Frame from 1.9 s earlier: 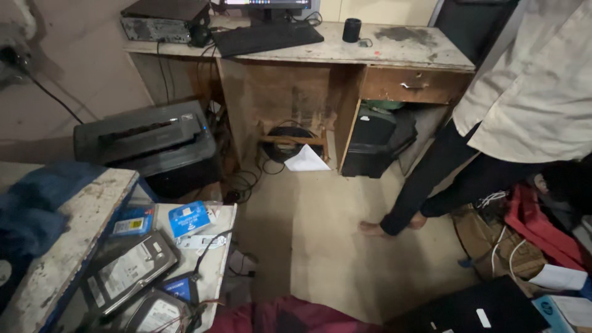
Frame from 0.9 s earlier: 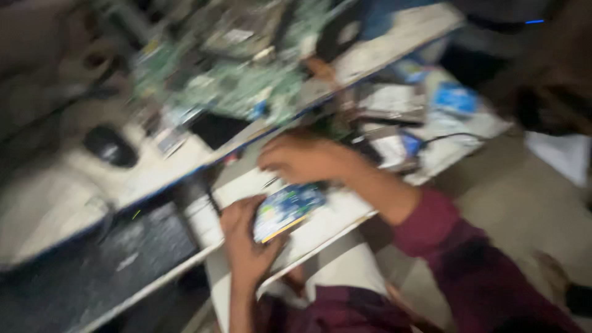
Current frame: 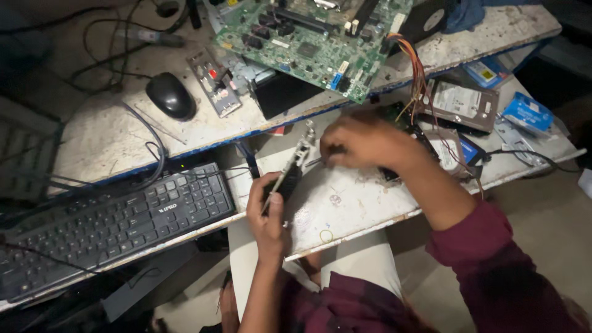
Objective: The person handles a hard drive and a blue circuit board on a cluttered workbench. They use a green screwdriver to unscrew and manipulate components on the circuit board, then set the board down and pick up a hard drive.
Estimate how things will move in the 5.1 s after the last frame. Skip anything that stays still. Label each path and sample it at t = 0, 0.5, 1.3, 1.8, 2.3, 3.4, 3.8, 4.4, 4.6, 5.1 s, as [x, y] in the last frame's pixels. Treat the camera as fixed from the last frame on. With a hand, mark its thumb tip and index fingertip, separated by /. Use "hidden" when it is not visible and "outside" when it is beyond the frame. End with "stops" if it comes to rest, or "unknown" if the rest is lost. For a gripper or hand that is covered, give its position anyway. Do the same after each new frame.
blue circuit board card: [291, 168] [303, 171] [325, 187] [325, 192] hidden [332, 194] stops
green-handled screwdriver: hidden hidden hidden hidden outside [366, 165] [360, 167] [356, 171] [352, 179] [349, 183]
left hand: [280, 195]/[280, 179] [298, 192]/[288, 177] [309, 211]/[298, 171] [328, 186]/[321, 150] outside [343, 219]/[317, 177] stops
right hand: [333, 161]/[331, 148] [346, 138]/[340, 128] [331, 134]/[340, 127] [372, 154]/[392, 143] outside [361, 179]/[401, 117] [352, 178]/[384, 125] [347, 179]/[379, 134] [337, 186]/[373, 152] [347, 185]/[369, 156]

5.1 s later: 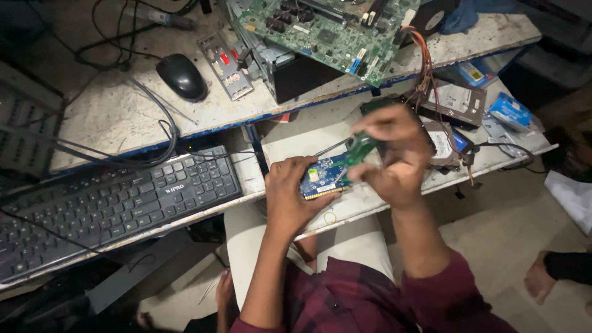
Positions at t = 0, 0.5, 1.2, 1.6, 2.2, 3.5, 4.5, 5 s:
blue circuit board card: [327, 176] [331, 175] [334, 172] [348, 172] [343, 178] stops
green-handled screwdriver: [353, 157] [355, 156] [357, 137] [362, 148] [357, 151] [362, 145] stops
left hand: [338, 197]/[315, 159] [338, 197]/[316, 160] [321, 178]/[316, 156] [340, 167]/[345, 155] [338, 174]/[341, 167] stops
right hand: [349, 162]/[371, 134] [379, 145]/[367, 131] [341, 139]/[354, 111] [382, 128]/[370, 111] [372, 170]/[356, 117] [341, 144]/[359, 108] [342, 135]/[352, 114] [343, 135]/[355, 113]

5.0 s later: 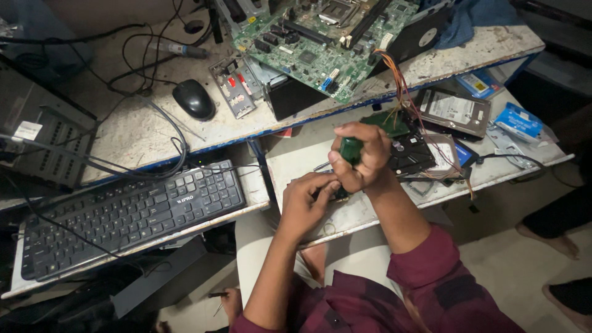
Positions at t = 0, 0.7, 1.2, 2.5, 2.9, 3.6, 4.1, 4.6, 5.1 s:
blue circuit board card: [339, 193] hidden hidden [337, 189] [341, 190] [346, 182] [344, 182] [342, 185] [341, 186]
green-handled screwdriver: [350, 156] [345, 161] [343, 164] [352, 148] [347, 153] [356, 149] [361, 149] [335, 153] [341, 142]
left hand: [336, 186]/[337, 177] [333, 190]/[335, 180] [334, 190]/[333, 179] [320, 192]/[334, 172] [330, 187]/[336, 175] [340, 188]/[340, 176] [337, 188]/[342, 177] [341, 190]/[337, 182] [336, 184]/[338, 173]
right hand: [334, 149]/[342, 129] [327, 154]/[342, 127] [326, 157]/[340, 127] [338, 141]/[347, 117] [330, 146]/[339, 126] [340, 138]/[347, 118] [355, 134]/[360, 114] [330, 156]/[329, 125] [334, 146]/[337, 121]

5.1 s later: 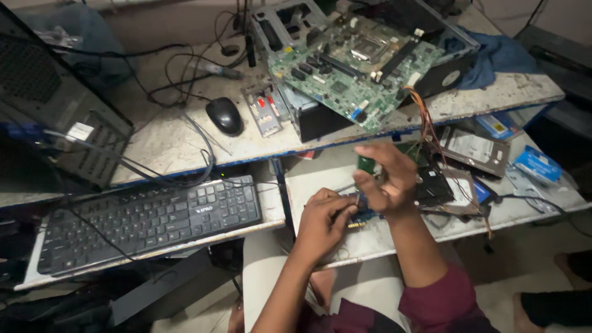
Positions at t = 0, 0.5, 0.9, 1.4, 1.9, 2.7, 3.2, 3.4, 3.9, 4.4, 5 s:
green-handled screwdriver: [364, 170] [367, 175] [365, 174] [364, 176] [369, 180] [351, 183] [348, 183] [344, 181] [341, 181] stops
green motherboard: [353, 67] [353, 67] [353, 67] [353, 67] [353, 67] [359, 57] [370, 36] stops
black hard drive with green controller board: [426, 178] [426, 178] [426, 178] [426, 178] [426, 178] [426, 178] [426, 178] [426, 178] [426, 178] [454, 148] [471, 152]
bundle of orange and red power wires: [426, 120] [426, 120] [426, 120] [426, 120] [426, 120] [426, 120] [426, 120] [416, 97] stops
right hand: [357, 173]/[363, 149] [360, 173]/[365, 149] [357, 177]/[362, 147] [360, 180]/[366, 154] [356, 181]/[364, 148] [367, 116]/[366, 106] [432, 154]/[454, 132] [497, 165]/[495, 152] [408, 184]/[456, 152] [451, 179]/[476, 133] [493, 136]/[519, 124]

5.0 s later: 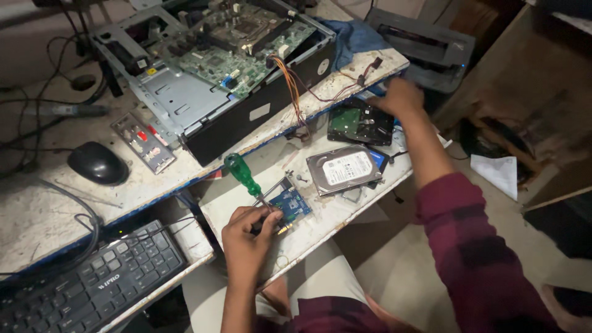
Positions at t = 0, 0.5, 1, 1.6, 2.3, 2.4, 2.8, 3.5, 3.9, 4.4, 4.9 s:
blue circuit board card: [287, 206] [286, 207] [286, 207] [287, 207] [283, 205] [284, 204] [282, 205] [276, 204] [276, 205] [274, 208] [262, 217]
green-handled screwdriver: [252, 187] [252, 187] [250, 188] [244, 189] [249, 179] [250, 178] [253, 176] [279, 170] [277, 175] [273, 179] [275, 185]
blue and white plastic retail package: [374, 93] [368, 97] [383, 96] [399, 125] hidden hidden hidden hidden hidden hidden hidden
left hand: [278, 213]/[271, 208] [278, 214]/[271, 209] [276, 214]/[272, 209] [275, 214]/[269, 210] [275, 209]/[272, 205] [276, 209]/[272, 205] [277, 208]/[273, 204] [282, 213]/[273, 206] [280, 215]/[273, 210] [274, 216]/[266, 203] [155, 283]/[130, 292]
right hand: [372, 106]/[387, 91] [365, 109]/[375, 90] [387, 88]/[392, 85] [424, 146]/[424, 137] [405, 149]/[409, 144] [400, 149]/[404, 145] [308, 179]/[309, 164] [277, 189]/[277, 175] [274, 194]/[273, 184] [272, 198]/[273, 190] [272, 200]/[274, 194]

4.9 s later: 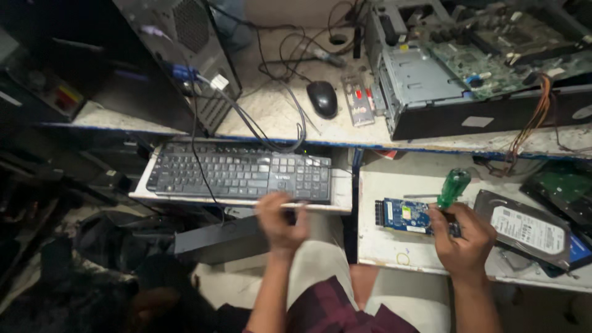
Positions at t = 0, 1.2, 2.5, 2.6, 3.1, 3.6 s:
left hand: [306, 204]/[293, 197] [284, 196]/[276, 181] [285, 201]/[268, 175] [285, 201]/[266, 177] [285, 201]/[267, 176] [284, 200]/[269, 172]

